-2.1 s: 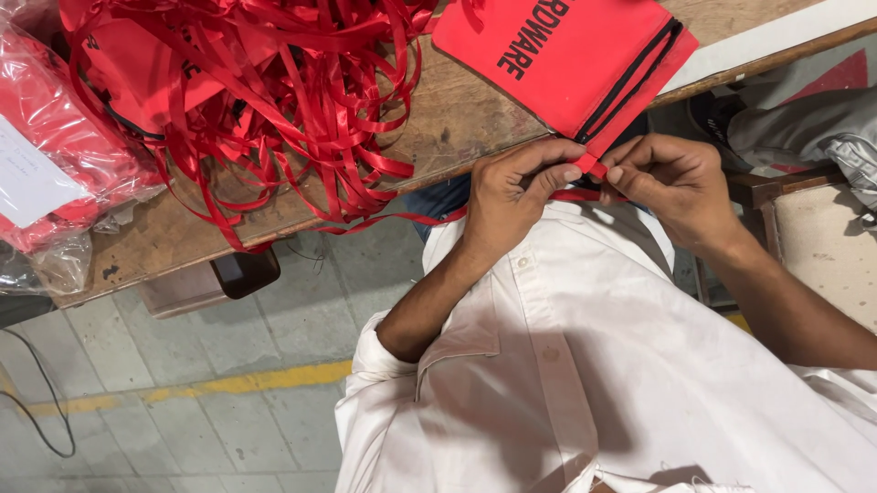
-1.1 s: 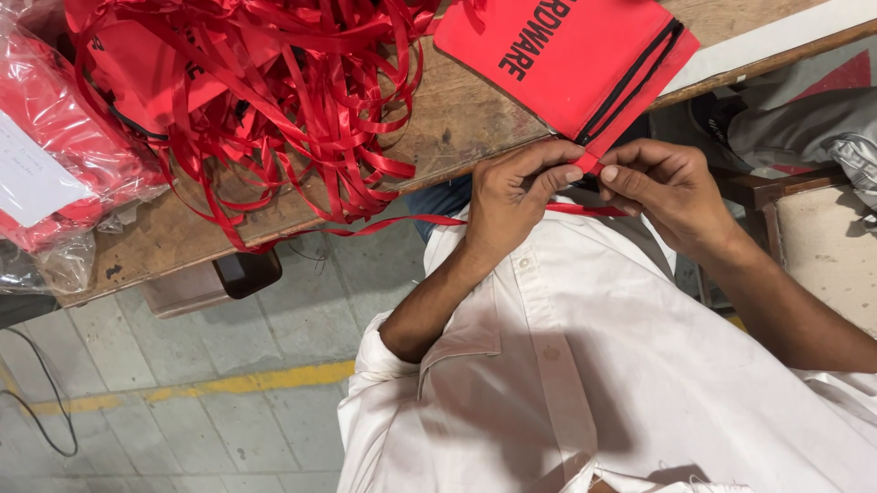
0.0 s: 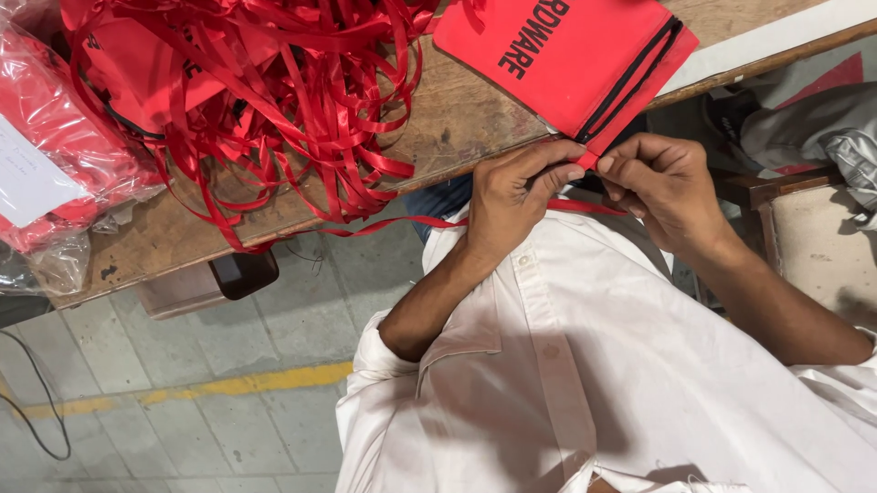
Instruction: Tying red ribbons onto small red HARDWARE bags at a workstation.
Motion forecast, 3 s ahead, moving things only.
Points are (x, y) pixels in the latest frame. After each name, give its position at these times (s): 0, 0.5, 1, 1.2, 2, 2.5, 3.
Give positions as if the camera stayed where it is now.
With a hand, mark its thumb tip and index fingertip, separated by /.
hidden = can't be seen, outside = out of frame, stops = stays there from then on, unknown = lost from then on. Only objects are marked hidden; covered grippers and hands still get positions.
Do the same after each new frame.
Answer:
red HARDWARE zipper bag: (569, 58) (566, 53) (566, 55) (565, 55) (566, 49) (559, 44) (539, 34)
long red satin ribbon: (575, 207) (571, 205) (563, 206) (565, 208) (583, 155) (553, 198) (573, 170)
left hand: (580, 169)/(579, 148) (580, 168)/(580, 146) (559, 154)/(558, 136) (560, 154)/(548, 149) (551, 163)/(530, 158) (585, 200)/(571, 162) (559, 185)/(570, 174)
right hand: (612, 163)/(604, 170) (605, 162)/(594, 168) (602, 158)/(591, 161) (599, 158)/(593, 162) (570, 178)/(594, 144) (588, 145)/(593, 140) (593, 125)/(593, 111)

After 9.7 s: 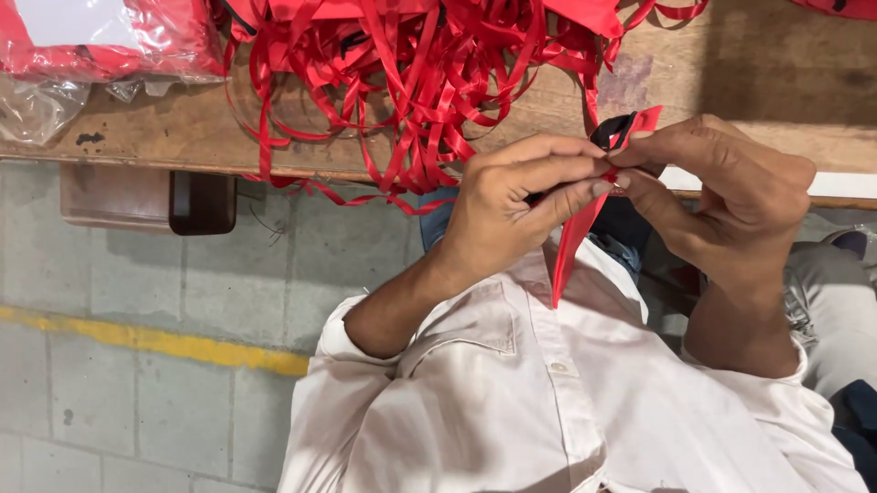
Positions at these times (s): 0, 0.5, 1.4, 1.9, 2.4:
red HARDWARE zipper bag: (586, 212) (578, 214) (590, 219) (589, 229) (577, 229)
long red satin ribbon: (610, 178) (589, 169) (610, 185) (626, 201) (618, 184)
left hand: (593, 186)/(599, 162) (588, 184)/(590, 168) (601, 193)/(605, 169) (605, 203)/(611, 201) (603, 198)/(609, 180)
right hand: (614, 167)/(635, 140) (602, 185)/(592, 170) (611, 179)/(631, 172) (635, 178)/(660, 177) (624, 187)/(639, 175)

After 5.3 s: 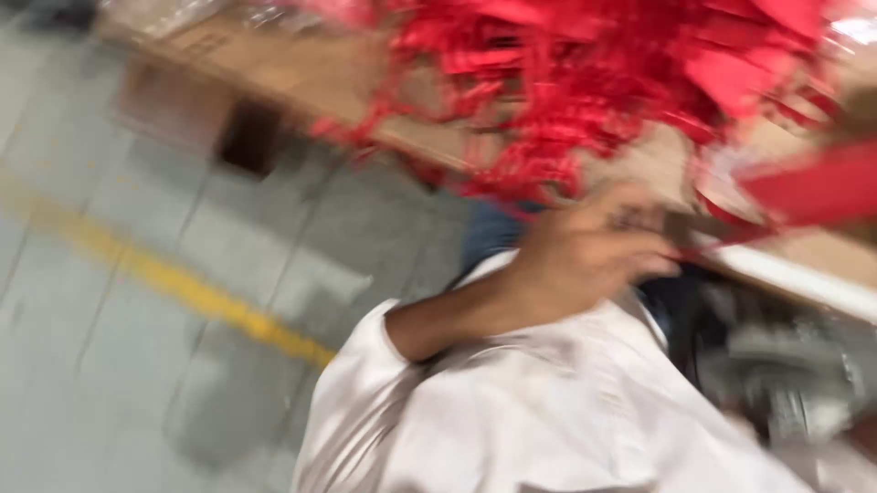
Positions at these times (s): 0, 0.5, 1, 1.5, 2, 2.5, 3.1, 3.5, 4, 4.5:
long red satin ribbon: (692, 252) (683, 233) (674, 244) (697, 283) (667, 276) (570, 275) (641, 314) (699, 344) (708, 318) (677, 280)
small white-handled thread snips: hidden hidden outside outside (853, 278) (656, 285) (660, 332) (709, 357) (704, 330) (731, 298)
left hand: (662, 272)/(665, 252) (667, 259)/(666, 252) (654, 266)/(661, 257) (676, 297)/(675, 285) (639, 287)/(644, 278) (557, 283)/(561, 289) (622, 314)/(627, 271) (683, 346)/(735, 331) (676, 349)/(739, 243) (663, 310)/(697, 262)

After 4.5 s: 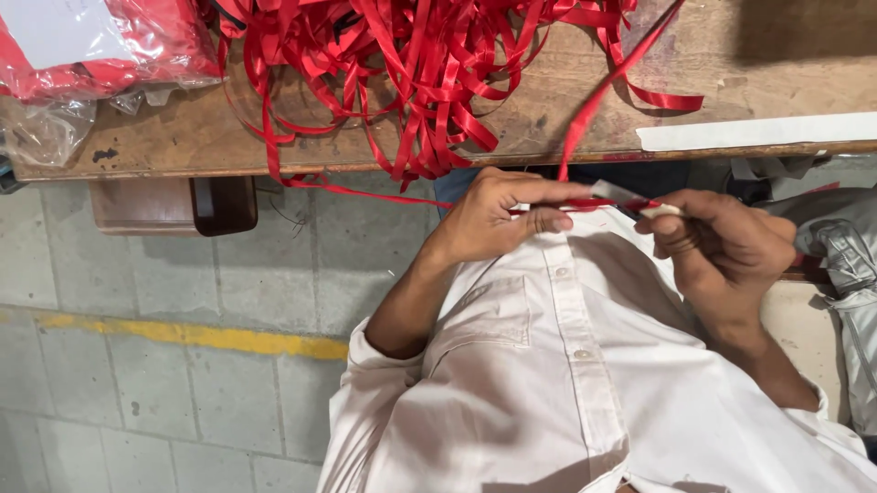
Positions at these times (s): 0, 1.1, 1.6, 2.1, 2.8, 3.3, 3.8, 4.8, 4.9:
long red satin ribbon: (575, 203) (539, 175) (579, 197) (572, 187) (612, 197) (615, 196) (603, 197) (718, 197) (732, 189)
left hand: (571, 239)/(590, 175) (521, 177)/(522, 170) (551, 199)/(556, 188) (562, 202)/(577, 171) (599, 211)/(612, 196) (600, 209)/(613, 195) (590, 209)/(604, 195) (694, 207)/(710, 151) (695, 210)/(710, 153)

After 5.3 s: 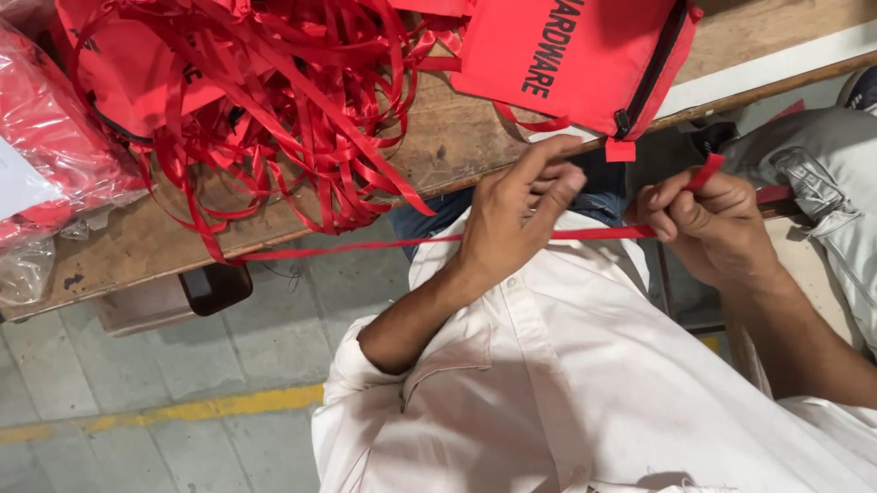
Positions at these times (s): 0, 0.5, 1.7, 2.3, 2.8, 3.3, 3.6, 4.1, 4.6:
long red satin ribbon: (617, 233) (650, 171) (666, 142) (605, 192) (574, 224) (572, 215) (578, 216) (590, 204) (579, 210)
red HARDWARE zipper bag: (575, 58) (577, 83) (579, 85) (575, 84) stops
left hand: (580, 178)/(577, 137) (595, 181)/(603, 153) (587, 189)/(592, 170) (579, 182)/(584, 167) (582, 188)/(588, 166) (583, 188)/(587, 171) (584, 192)/(586, 172) (580, 195)/(581, 169) (577, 193)/(580, 166)
right hand: (689, 202)/(661, 212) (671, 166)/(642, 158) (670, 158)/(644, 180) (625, 196)/(615, 230) (612, 191)/(610, 223) (614, 200)/(594, 202) (618, 193)/(608, 196) (609, 192)/(612, 200) (606, 189)/(596, 189)

